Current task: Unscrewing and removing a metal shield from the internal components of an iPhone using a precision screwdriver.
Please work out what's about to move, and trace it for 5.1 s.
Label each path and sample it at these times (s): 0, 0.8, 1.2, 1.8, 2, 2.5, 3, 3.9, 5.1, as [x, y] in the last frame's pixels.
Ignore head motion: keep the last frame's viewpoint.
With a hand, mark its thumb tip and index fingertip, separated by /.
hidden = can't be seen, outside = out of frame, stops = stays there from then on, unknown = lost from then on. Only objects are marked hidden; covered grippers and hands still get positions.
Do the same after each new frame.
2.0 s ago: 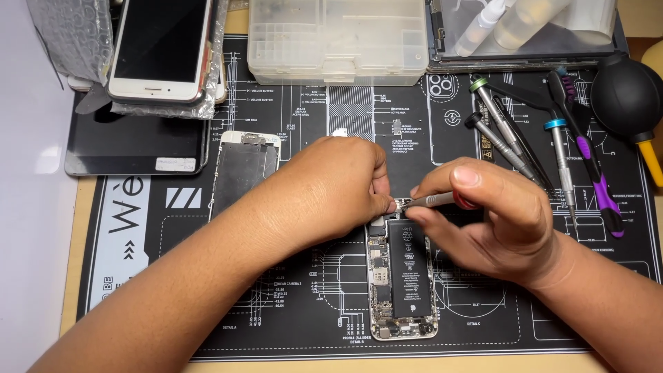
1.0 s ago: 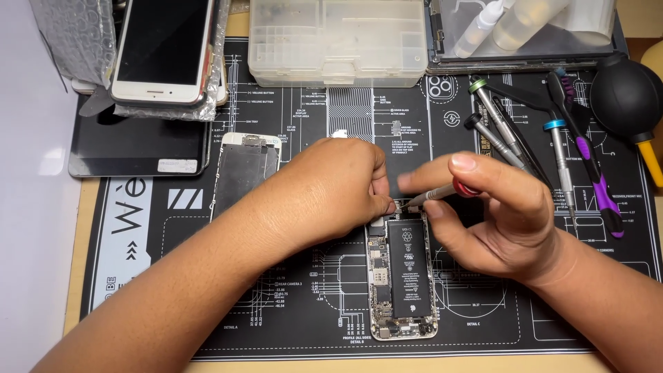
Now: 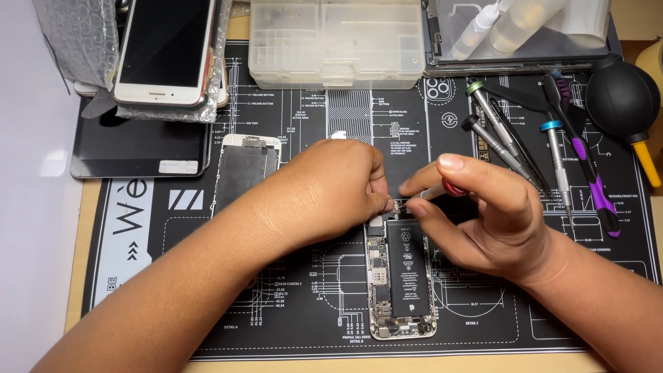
red-capped precision screwdriver: [431, 193] [534, 110] [506, 104] [505, 104] [504, 108] [495, 112] [498, 110] [449, 187] [421, 194]
left hand: [374, 195]/[376, 208] [370, 188]/[373, 206] [373, 190]/[375, 206] [376, 189]/[375, 206] [375, 189]/[374, 205] [375, 190]/[374, 206] [374, 190]/[375, 206] [364, 193]/[369, 208] [363, 202]/[372, 209]
right hand: [418, 209]/[449, 169] [515, 113]/[620, 56] [494, 104]/[565, 51] [492, 103]/[561, 52] [490, 108]/[556, 53] [482, 111]/[545, 55] [486, 110]/[549, 52] [437, 198]/[506, 156] [415, 210]/[446, 175]

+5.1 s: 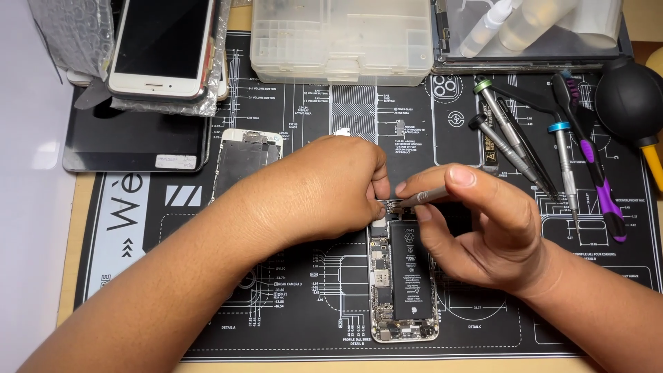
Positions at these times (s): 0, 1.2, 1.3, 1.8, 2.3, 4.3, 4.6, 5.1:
red-capped precision screwdriver: [429, 196] [425, 193] [426, 198] [427, 193] [426, 202] [548, 191] [557, 104] [516, 106]
right hand: [421, 211]/[457, 177] [418, 208]/[458, 173] [413, 208]/[457, 180] [416, 211]/[463, 177] [409, 209]/[456, 191] [637, 233]/[585, 204] [520, 107]/[565, 70] [488, 110]/[578, 51]

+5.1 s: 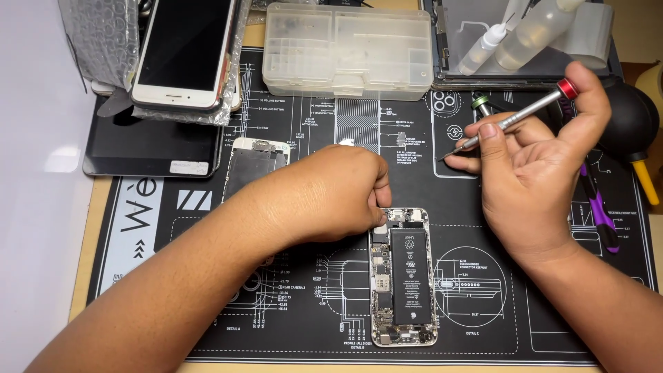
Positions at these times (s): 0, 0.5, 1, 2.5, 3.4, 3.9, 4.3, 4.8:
red-capped precision screwdriver: [511, 120] [509, 119] [511, 120] [508, 123] [506, 135] [454, 189] [451, 193] [448, 191]
right hand: [484, 124]/[567, 72] [482, 122]/[564, 70] [484, 122]/[562, 72] [486, 123]/[557, 73] [484, 139]/[565, 80] [435, 207]/[489, 157] [434, 209]/[484, 159] [431, 210]/[479, 159]

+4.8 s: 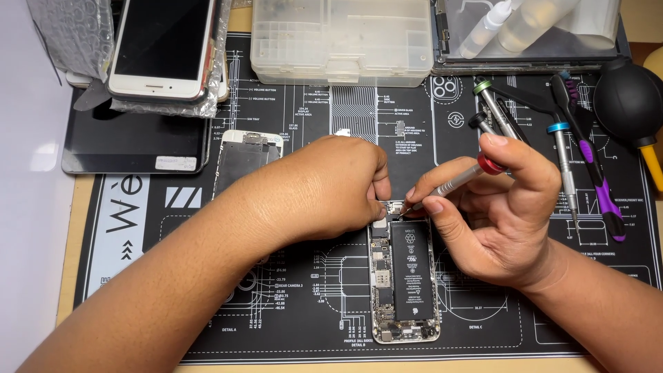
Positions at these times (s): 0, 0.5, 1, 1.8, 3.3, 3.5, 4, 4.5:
red-capped precision screwdriver: [452, 184] [435, 210] [432, 217] [433, 209] [431, 214] [437, 213] [543, 97] [507, 100]
left hand: [373, 208]/[379, 212] [373, 209]/[377, 210] [373, 209]/[378, 210] [370, 205]/[378, 211] [374, 218]/[374, 208] [377, 219]/[375, 209] [385, 219]/[342, 194] [387, 220]/[338, 200]
right hand: [434, 204]/[485, 150] [420, 224]/[470, 192] [416, 224]/[456, 203] [417, 214]/[455, 193] [424, 220]/[455, 196] [433, 221]/[476, 196] [512, 105]/[622, 54] [490, 110]/[570, 54]

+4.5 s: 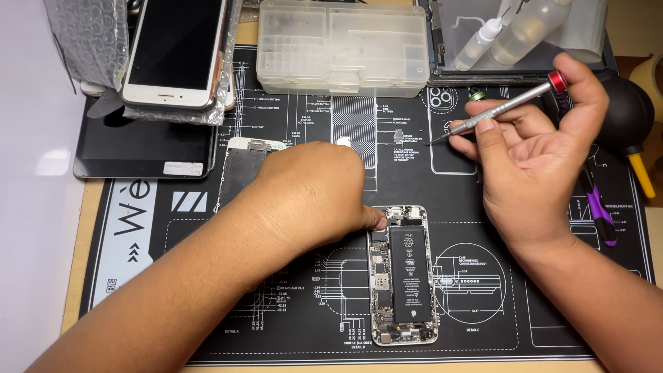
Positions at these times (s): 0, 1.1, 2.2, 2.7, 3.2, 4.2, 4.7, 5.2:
red-capped precision screwdriver: [499, 110] [490, 116] [489, 118] [504, 128] [438, 223] [415, 232] stops
right hand: [484, 119]/[556, 67] [475, 121]/[543, 66] [474, 124]/[539, 66] [480, 140]/[559, 84] [428, 235]/[480, 203] [414, 239]/[436, 222] [401, 242]/[431, 221] [401, 238]/[432, 218]

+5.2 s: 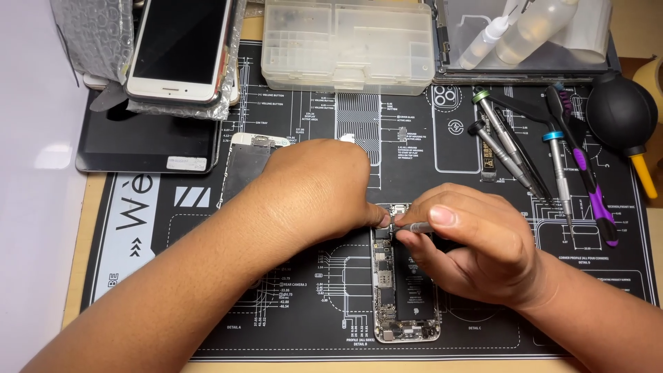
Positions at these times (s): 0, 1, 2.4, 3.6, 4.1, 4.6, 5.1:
red-capped precision screwdriver: [417, 227] [539, 84] [530, 99] [525, 127] [492, 151] [478, 155] [470, 163]
opened iPhone body with exposed battery: [405, 273] [405, 273] [405, 273] [399, 235] [395, 230] [392, 232] [390, 233]
left hand: [389, 221]/[348, 200] [391, 219]/[343, 204] [470, 284]/[377, 183] [419, 261]/[411, 196] [426, 265]/[416, 196] stops
right hand: [407, 235]/[440, 214] [522, 89]/[607, 44] [520, 101]/[597, 48] [509, 131]/[592, 80] [473, 162]/[541, 113] [462, 167]/[521, 119] [446, 178]/[503, 127]

